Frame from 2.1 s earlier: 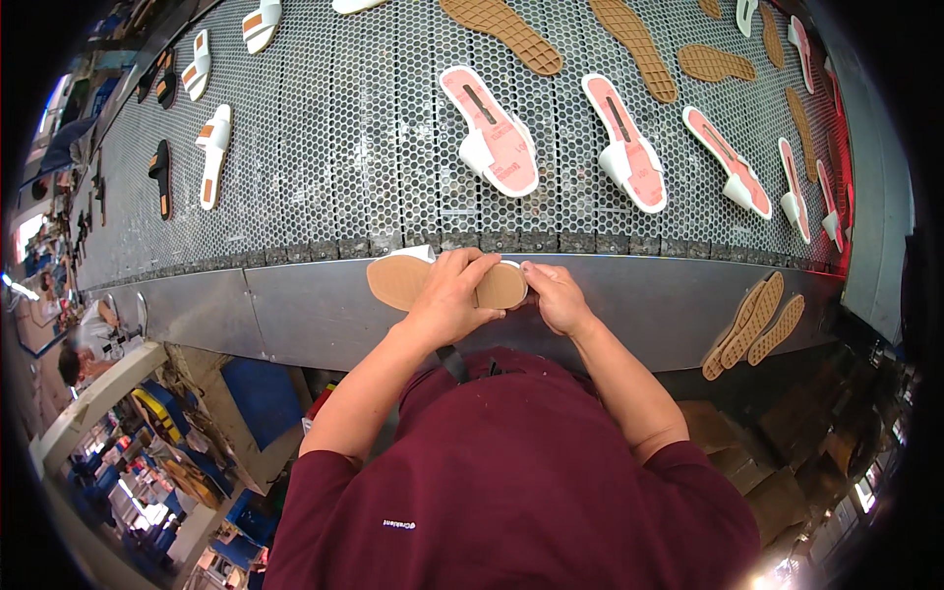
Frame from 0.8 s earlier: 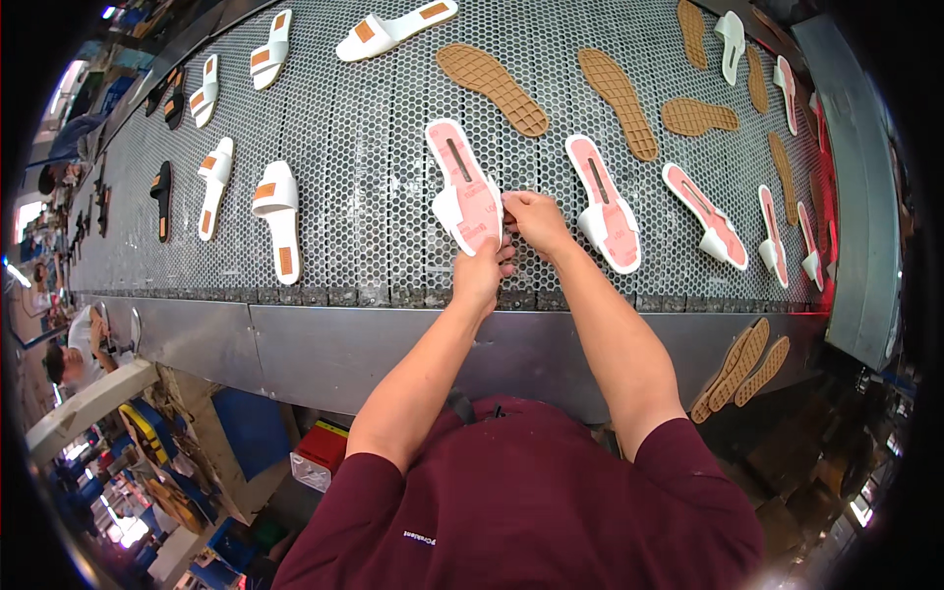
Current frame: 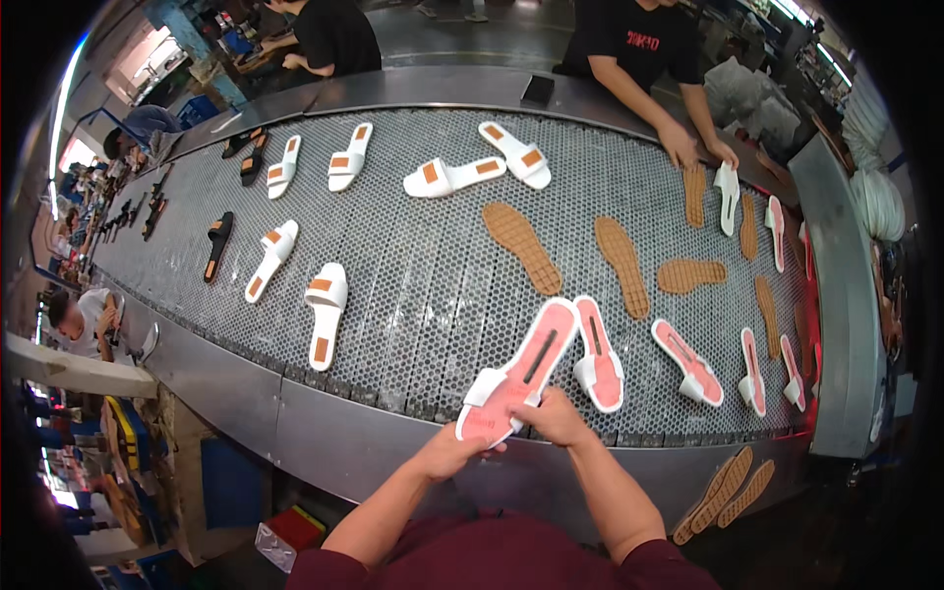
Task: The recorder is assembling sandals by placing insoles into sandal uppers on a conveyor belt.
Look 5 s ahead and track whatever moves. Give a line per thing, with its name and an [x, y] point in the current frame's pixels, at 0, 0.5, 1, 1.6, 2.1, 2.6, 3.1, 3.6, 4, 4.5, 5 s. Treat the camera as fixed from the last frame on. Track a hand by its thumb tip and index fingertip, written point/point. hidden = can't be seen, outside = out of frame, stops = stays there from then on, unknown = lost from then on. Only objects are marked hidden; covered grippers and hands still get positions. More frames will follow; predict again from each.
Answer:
white sandal upper with pink underside: [518, 373] [519, 383] [483, 388] [434, 426] [517, 452] [528, 451] [536, 455] [545, 459] [539, 464] [547, 475] [557, 479]
tan rubber sole: [524, 246] [524, 246] [524, 246] [522, 278] [568, 442] [534, 463] [541, 465] [545, 476] [541, 484] [546, 484] [558, 488]
left hand: [490, 435]/[501, 429] [486, 430]/[485, 422] [444, 424]/[442, 415] [393, 407]/[396, 392] [504, 415]/[503, 405] [524, 429]/[520, 415] [528, 428]/[529, 423] [515, 437]/[514, 434] [521, 481]/[510, 451] [563, 508]/[579, 475] [570, 508]/[583, 474]
right hand: [510, 409]/[506, 398] [513, 378]/[526, 362] [524, 358]/[549, 338] [519, 319]/[534, 295] [565, 451]/[556, 443] [531, 472]/[525, 467] [536, 473]/[531, 470] [541, 486]/[543, 478] [563, 485]/[566, 480] [595, 471]/[587, 469] [601, 475]/[583, 479]

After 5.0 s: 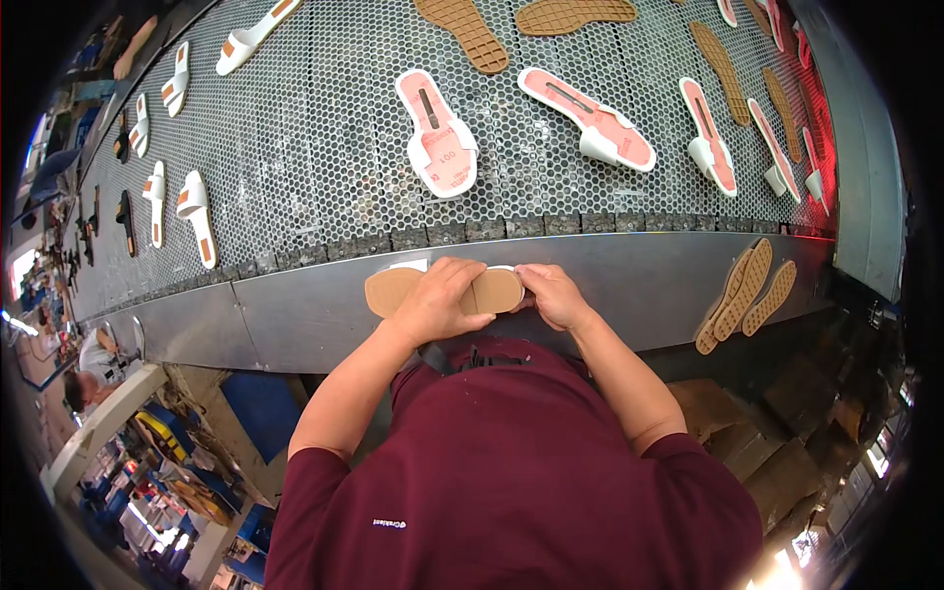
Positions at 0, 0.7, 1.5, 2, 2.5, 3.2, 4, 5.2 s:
white sandal upper with pink underside: [443, 280] [458, 287] [277, 145] stops
white sandal upper with pink underside: [437, 133] [437, 133] [437, 133] [441, 139] [484, 148] [346, 223] [488, 257] [540, 254]
tan rubber sole: [463, 27] [463, 27] [463, 27] [463, 27] [463, 27] [463, 27] [543, 181] [550, 265]
left hand: [484, 316]/[484, 268] [503, 317]/[500, 268] [362, 229]/[355, 234] [439, 198]/[447, 195] [461, 235]/[469, 238] [302, 277]/[295, 262] [456, 222]/[461, 217] [523, 222]/[520, 209]
right hand: [519, 266]/[499, 276] [516, 284]/[510, 282] [489, 154]/[510, 126] [412, 155]/[448, 105] [443, 187]/[479, 106] [473, 88]/[497, 37] [577, 226]/[551, 196] [553, 281]/[545, 275]

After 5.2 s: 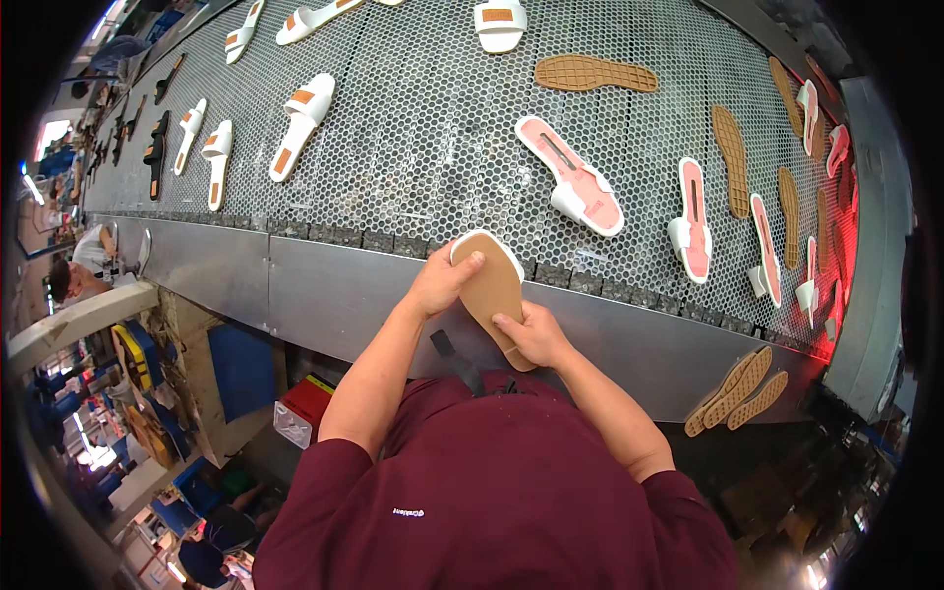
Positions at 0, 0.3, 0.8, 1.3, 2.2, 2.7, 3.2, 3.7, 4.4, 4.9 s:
white sandal upper with pink underside: [490, 288] [497, 291] [506, 289] [507, 303] [522, 304] [530, 310] [449, 215] [382, 143] stops
tan rubber sole: [494, 299] [503, 303] [515, 302] [516, 315] [539, 316] [548, 322] hidden hidden hidden hidden
white sandal upper with pink underside: [569, 176] [569, 176] [569, 176] [569, 176] [569, 176] [569, 176] [569, 176] [563, 174] [569, 211] [524, 271]
tan rubber sole: [596, 74] [596, 74] [596, 74] [596, 74] [596, 74] [596, 74] [596, 74] [596, 74] [596, 74] [587, 96]
left hand: [482, 255]/[486, 243] [489, 257]/[495, 250] [496, 257]/[503, 250] [540, 351]/[550, 304] [565, 351]/[573, 301] [574, 350]/[580, 302] [493, 261]/[450, 224] [588, 229]/[590, 227] [517, 262]/[518, 250] [474, 240]/[477, 231]
right hand: [498, 316]/[494, 310] [503, 318]/[500, 314] [515, 322]/[518, 316] [548, 329]/[549, 317] [596, 309]/[573, 319] [583, 329]/[582, 323] [635, 265]/[637, 249] [587, 167]/[583, 167] [597, 204]/[597, 203] [598, 121]/[609, 96]

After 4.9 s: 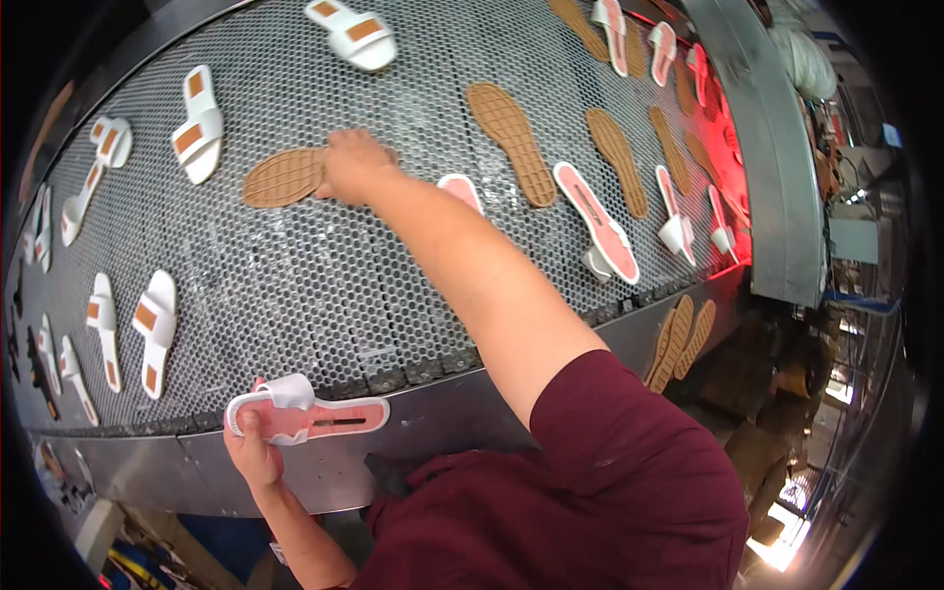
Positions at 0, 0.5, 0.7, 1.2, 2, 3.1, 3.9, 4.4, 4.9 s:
white sandal upper with pink underside: [305, 416] [388, 406] [413, 405] [424, 401] [439, 397] [453, 406] [466, 401] [265, 328] [265, 328]
tan rubber sole: [310, 173] [418, 340] [461, 380] [436, 409] [449, 405] [455, 416] [474, 411] hidden hidden
white sandal upper with pink underside: [462, 195] [462, 195] [462, 195] [462, 195] [462, 195] [462, 195] [462, 195] [462, 195] [443, 251]
tan rubber sole: [513, 142] [513, 142] [513, 142] [513, 142] [513, 142] [513, 142] [513, 142] [507, 140] [494, 120]
left hand: [246, 411]/[253, 392] [348, 395]/[346, 372] [385, 392]/[373, 356] [411, 387]/[397, 360] [421, 378]/[418, 364] [508, 421]/[502, 381] [520, 407]/[516, 373] [339, 396]/[321, 397] [425, 318]/[426, 314]
right hand: [327, 196]/[333, 157] [440, 375]/[418, 365] [468, 398]/[455, 389] [446, 421]/[441, 414] [459, 419]/[455, 413] [515, 370]/[498, 389] [519, 395]/[509, 379] [513, 197]/[528, 165] [512, 170]/[510, 165]

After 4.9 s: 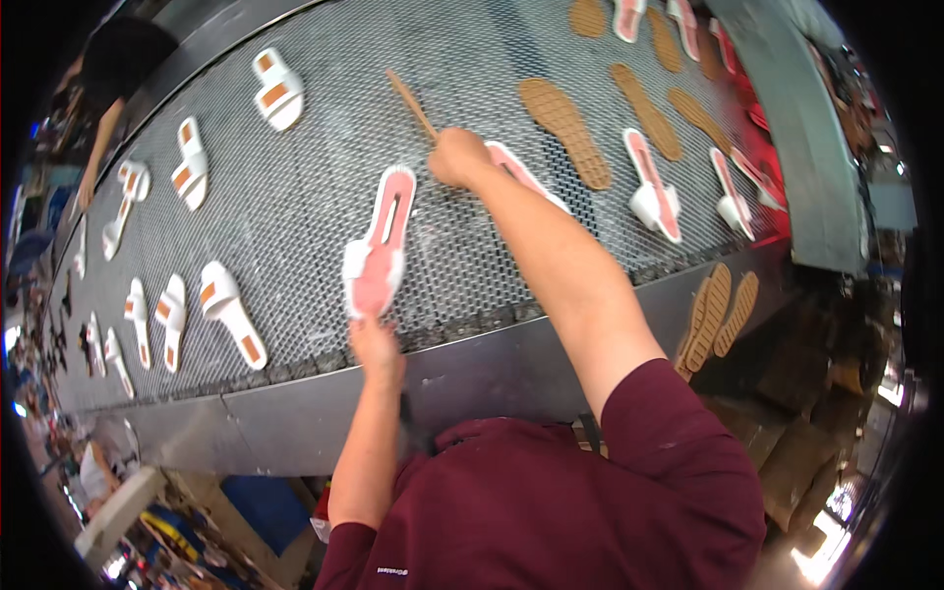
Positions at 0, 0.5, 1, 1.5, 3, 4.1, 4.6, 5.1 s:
white sandal upper with pink underside: [381, 245] [416, 359] [455, 351] [465, 349] [496, 355] [501, 354] [508, 354] [349, 252]
tan rubber sole: [419, 112] [492, 262] [496, 336] [473, 361] [501, 369] [515, 363] [525, 363] hidden
left hand: [367, 307]/[372, 302] [364, 321]/[371, 315] [422, 322]/[420, 309] [451, 326]/[443, 310] [442, 348]/[434, 340] [561, 380]/[557, 333] [569, 369]/[567, 331] [412, 306]/[359, 287]
right hand: [442, 158]/[446, 152] [496, 310]/[475, 289] [501, 357]/[491, 349] [486, 374]/[480, 372] [544, 382]/[541, 368] [573, 337]/[553, 352] [569, 352]/[565, 351] [597, 275]/[594, 261]

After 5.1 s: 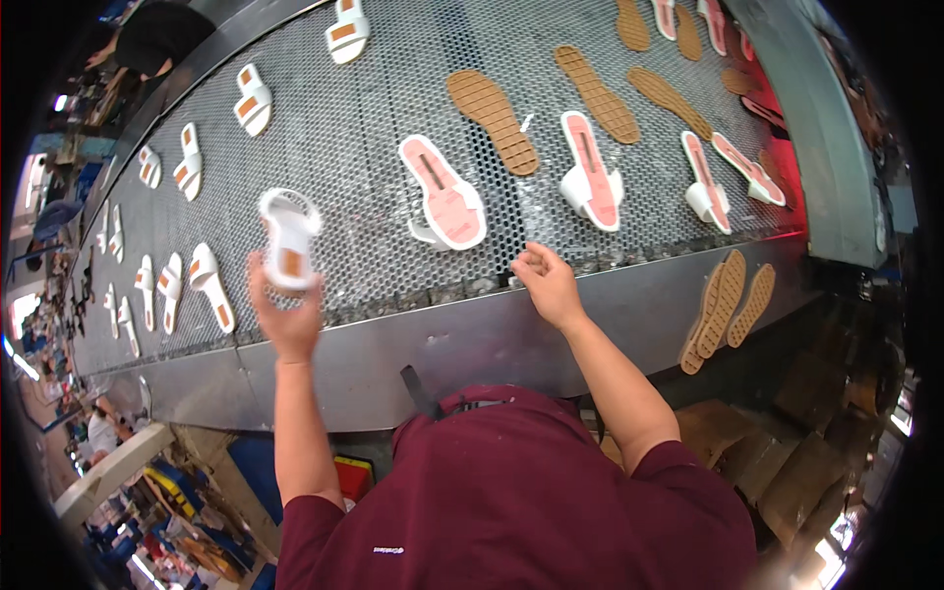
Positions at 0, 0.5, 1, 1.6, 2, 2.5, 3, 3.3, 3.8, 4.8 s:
white sandal upper with pink underside: [291, 240] [251, 200] stops
white sandal upper with loose strap: [443, 192] [443, 192] [386, 225] [248, 402] [242, 418] [250, 417] stops
white sandal upper with loose strap: [592, 171] [592, 171] [592, 171] [583, 171] [495, 246] [397, 330] [436, 313] [435, 343] [289, 388] [304, 414]
left hand: [317, 286]/[267, 271] [445, 251]/[461, 261] [390, 302]/[380, 284] [268, 423]/[266, 418] [249, 428]/[253, 435] [445, 339]/[418, 317] [445, 350]/[423, 321] [456, 364]/[451, 353] [319, 410]/[305, 408] [450, 391]/[447, 391]
right hand: [514, 262]/[521, 247] [523, 249]/[529, 246] [588, 257]/[580, 255] [619, 206]/[611, 212] [565, 284]/[558, 283] [483, 344]/[478, 343] [498, 341]/[493, 346] [480, 364]/[481, 370] [523, 357]/[523, 359] [701, 244]/[692, 254]

